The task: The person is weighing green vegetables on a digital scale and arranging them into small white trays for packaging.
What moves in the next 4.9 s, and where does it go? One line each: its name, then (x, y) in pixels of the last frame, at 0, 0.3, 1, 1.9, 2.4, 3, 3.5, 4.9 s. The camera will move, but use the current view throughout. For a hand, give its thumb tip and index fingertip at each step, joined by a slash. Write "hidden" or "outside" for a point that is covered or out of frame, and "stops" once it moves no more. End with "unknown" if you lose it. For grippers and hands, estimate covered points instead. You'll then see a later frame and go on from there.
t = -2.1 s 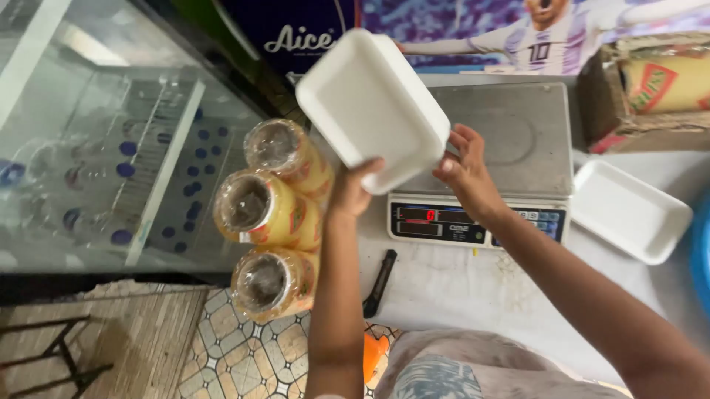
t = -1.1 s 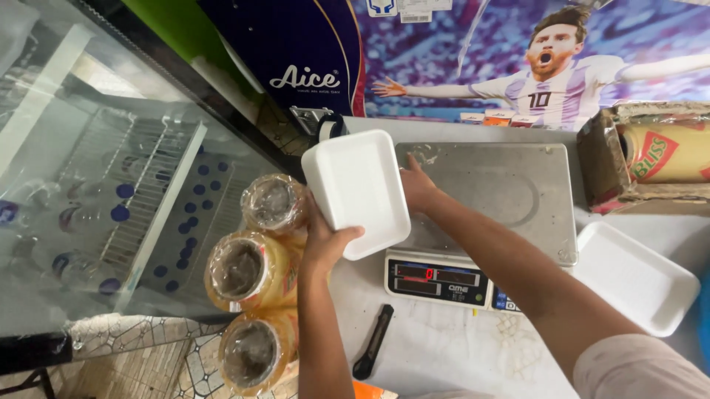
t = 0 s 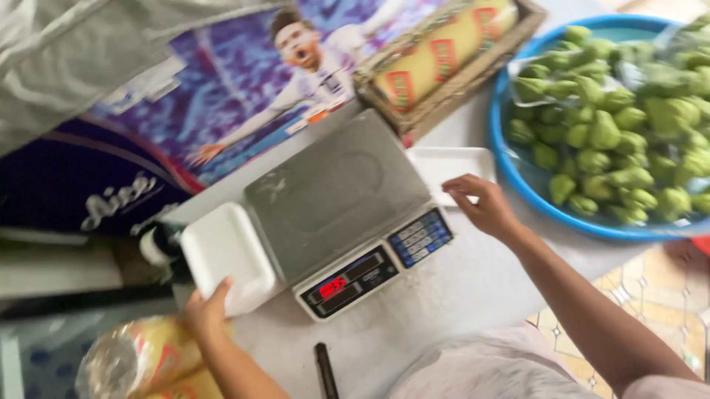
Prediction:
white foam tray: (449, 174) (449, 174) (446, 173) (441, 190) (445, 189) (419, 149) (330, 197) (323, 203)
left hand: (228, 280)/(217, 289) (235, 274)/(196, 283) (479, 199)/(483, 200) (338, 322)/(330, 311) (320, 289)/(299, 283) (293, 338)/(274, 338) (298, 320)/(281, 316) (437, 256)/(424, 239)
right hand: (450, 191)/(442, 190) (561, 205)/(551, 200) (594, 165)/(587, 162) (478, 174)/(469, 181) (484, 181)/(479, 177) (452, 119)/(444, 105) (340, 160)/(327, 158) (582, 138)/(606, 153)

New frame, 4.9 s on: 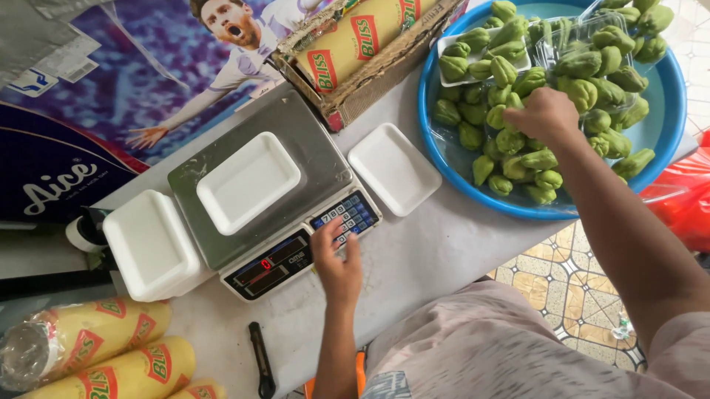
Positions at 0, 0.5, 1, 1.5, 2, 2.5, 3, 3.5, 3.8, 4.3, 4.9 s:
small green chayote: hidden (450, 200) (452, 213) (433, 230) (405, 238) (352, 263) (214, 222) (227, 171) (227, 169) (180, 202) (233, 180)
small green chayote: (538, 160) (538, 160) (533, 162) (497, 176) (427, 222) (370, 246) (234, 209) (244, 174) stops
small green chayote: hidden hidden hidden (480, 174) (480, 169) (479, 171) (332, 150) (275, 150) (275, 156) (264, 162) (264, 162)
left hand: (352, 234)/(339, 218) (456, 203)/(447, 189) (452, 221)/(450, 208) (461, 222)/(457, 219) (433, 232)/(421, 220) (377, 253)/(371, 245) (241, 208)/(244, 208) (251, 170)/(244, 175) (248, 165)/(238, 170) (186, 192)/(184, 194) (241, 174)/(236, 184)
right hand: (508, 114)/(530, 129) (459, 201)/(451, 206) (536, 175)/(540, 146) (506, 181)/(505, 181) (482, 161)/(473, 149) (482, 165)/(465, 162) (327, 150)/(331, 149) (263, 150)/(280, 143) (262, 152)/(278, 144) (331, 185)/(331, 183) (414, 213)/(409, 208)

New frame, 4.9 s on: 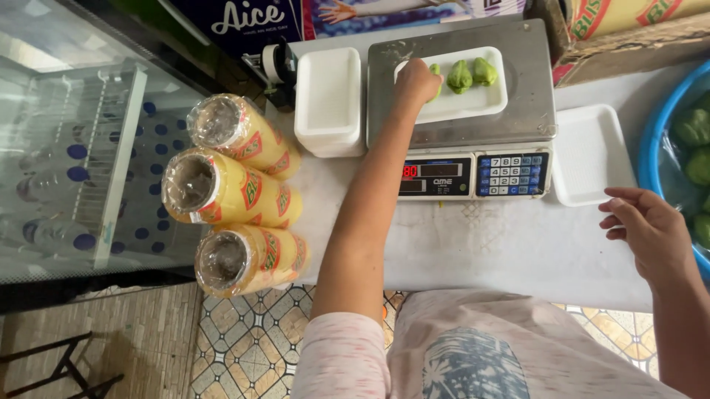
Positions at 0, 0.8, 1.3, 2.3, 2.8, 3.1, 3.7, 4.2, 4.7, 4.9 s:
small green chayote: hidden hidden hidden (699, 243) (660, 248) (641, 242) (656, 250) (650, 253) (668, 251) (662, 247)
left hand: (441, 77)/(428, 84) (431, 61)/(424, 63) (549, 124)/(541, 139) (701, 246)/(689, 234) (656, 245)/(656, 237) (648, 233)/(655, 231) (676, 247)/(669, 243) (680, 235)/(692, 240) outside (701, 223)/(708, 197)
right hand: (617, 201)/(607, 195) (708, 215)/(693, 208) outside outside/(707, 239) outside outside outside outside outside/(678, 241) outside

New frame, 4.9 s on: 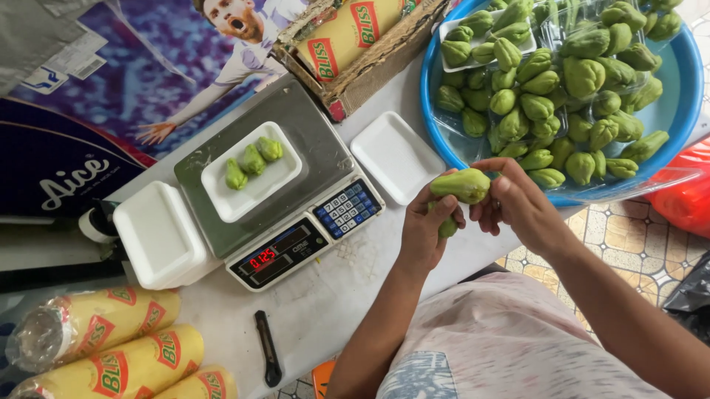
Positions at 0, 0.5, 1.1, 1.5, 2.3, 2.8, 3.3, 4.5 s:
small green chayote: (447, 227) (403, 263) (324, 332) (321, 343) (323, 301) (321, 293) (324, 298) (226, 321)
pale green chayote: (461, 185) (407, 222) (335, 295) (333, 302) (333, 257) (332, 245) (335, 246) (216, 297)
left hand: (455, 198)/(453, 172) (412, 240)/(398, 208) (354, 312)/(325, 286) (351, 323)/(324, 297) (343, 281)/(331, 256) (340, 271)/(337, 259) (343, 276)/(348, 273) (223, 307)/(231, 306)
right hand: (497, 180)/(471, 169) (430, 199)/(409, 195) (351, 310)/(331, 262) (341, 263)/(331, 272) (343, 220)/(335, 237) (338, 271)/(331, 217) (348, 209)/(341, 223) (381, 197)/(369, 197)

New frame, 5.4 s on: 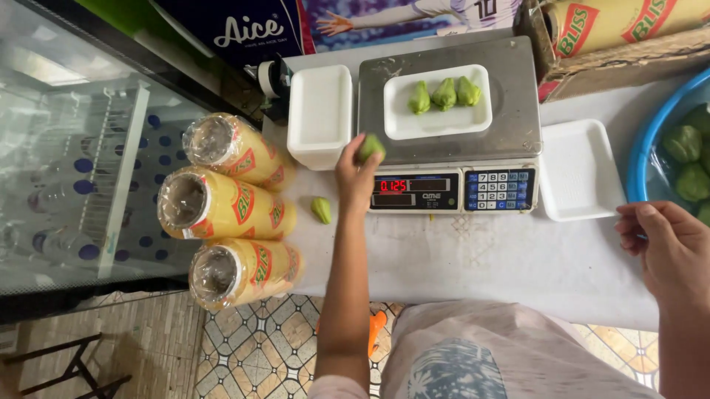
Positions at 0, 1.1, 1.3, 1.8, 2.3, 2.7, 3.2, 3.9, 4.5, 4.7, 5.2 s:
small green chayote: (369, 150) (401, 96) (392, 95) stops
small green chayote: hidden hidden (698, 247) (691, 245) (595, 255) (570, 266) (568, 272) (527, 258) (406, 133) (401, 120) (404, 123)
long green chayote: hidden hidden hidden hidden hidden hidden hidden outside (480, 125) (443, 116) (433, 116)
ridged green chayote: hidden hidden hidden hidden hidden hidden hidden hidden (512, 128) (496, 125) (461, 119)
left hand: (378, 154)/(363, 135) (405, 108)/(399, 94) (450, 144)/(437, 157) (502, 199)/(490, 214) (607, 229)/(616, 233) (585, 228)/(577, 256) (586, 237)/(576, 263) (525, 262)/(527, 234) (406, 138)/(408, 121) (396, 126)/(402, 110) (399, 127)/(404, 111)
right hand: (645, 204)/(623, 212) outside outside (669, 252)/(704, 250) (626, 236)/(608, 246) outside outside outside (485, 136)/(490, 105) (452, 126)/(453, 98) (442, 127)/(445, 102)

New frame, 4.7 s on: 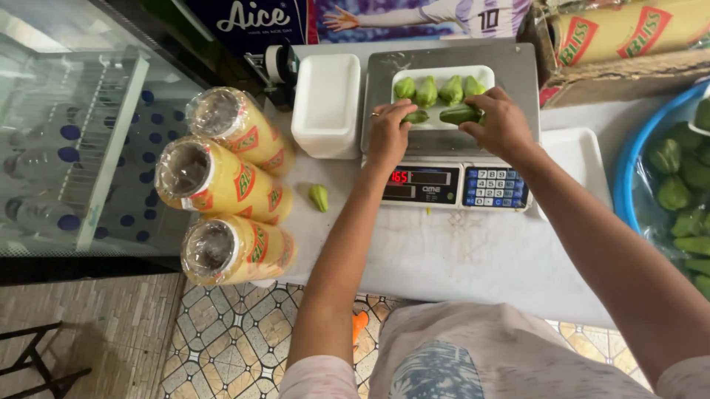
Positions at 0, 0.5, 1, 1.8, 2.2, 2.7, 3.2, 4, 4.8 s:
small green chayote: (415, 116) (417, 120) (411, 99) (409, 117) (413, 117) (411, 115) stops
ridged green chayote: (508, 129) (473, 121) (476, 123) (474, 121) (471, 122) (508, 114) (551, 105) (550, 110) (681, 170)
left hand: (407, 123)/(416, 108) (410, 124)/(417, 109) (394, 99)/(402, 84) (404, 128)/(414, 107) (404, 127)/(415, 108) (402, 123)/(410, 107) (370, 100)/(371, 82) (364, 97)/(367, 84) (398, 107)/(406, 95)
right hand: (463, 128)/(466, 100) (454, 127)/(459, 103) (456, 125)/(461, 102) (456, 124)/(461, 102) (452, 126)/(459, 104) (453, 128)/(461, 103) (564, 99)/(555, 89) (552, 110)/(561, 105) (663, 178)/(657, 188)

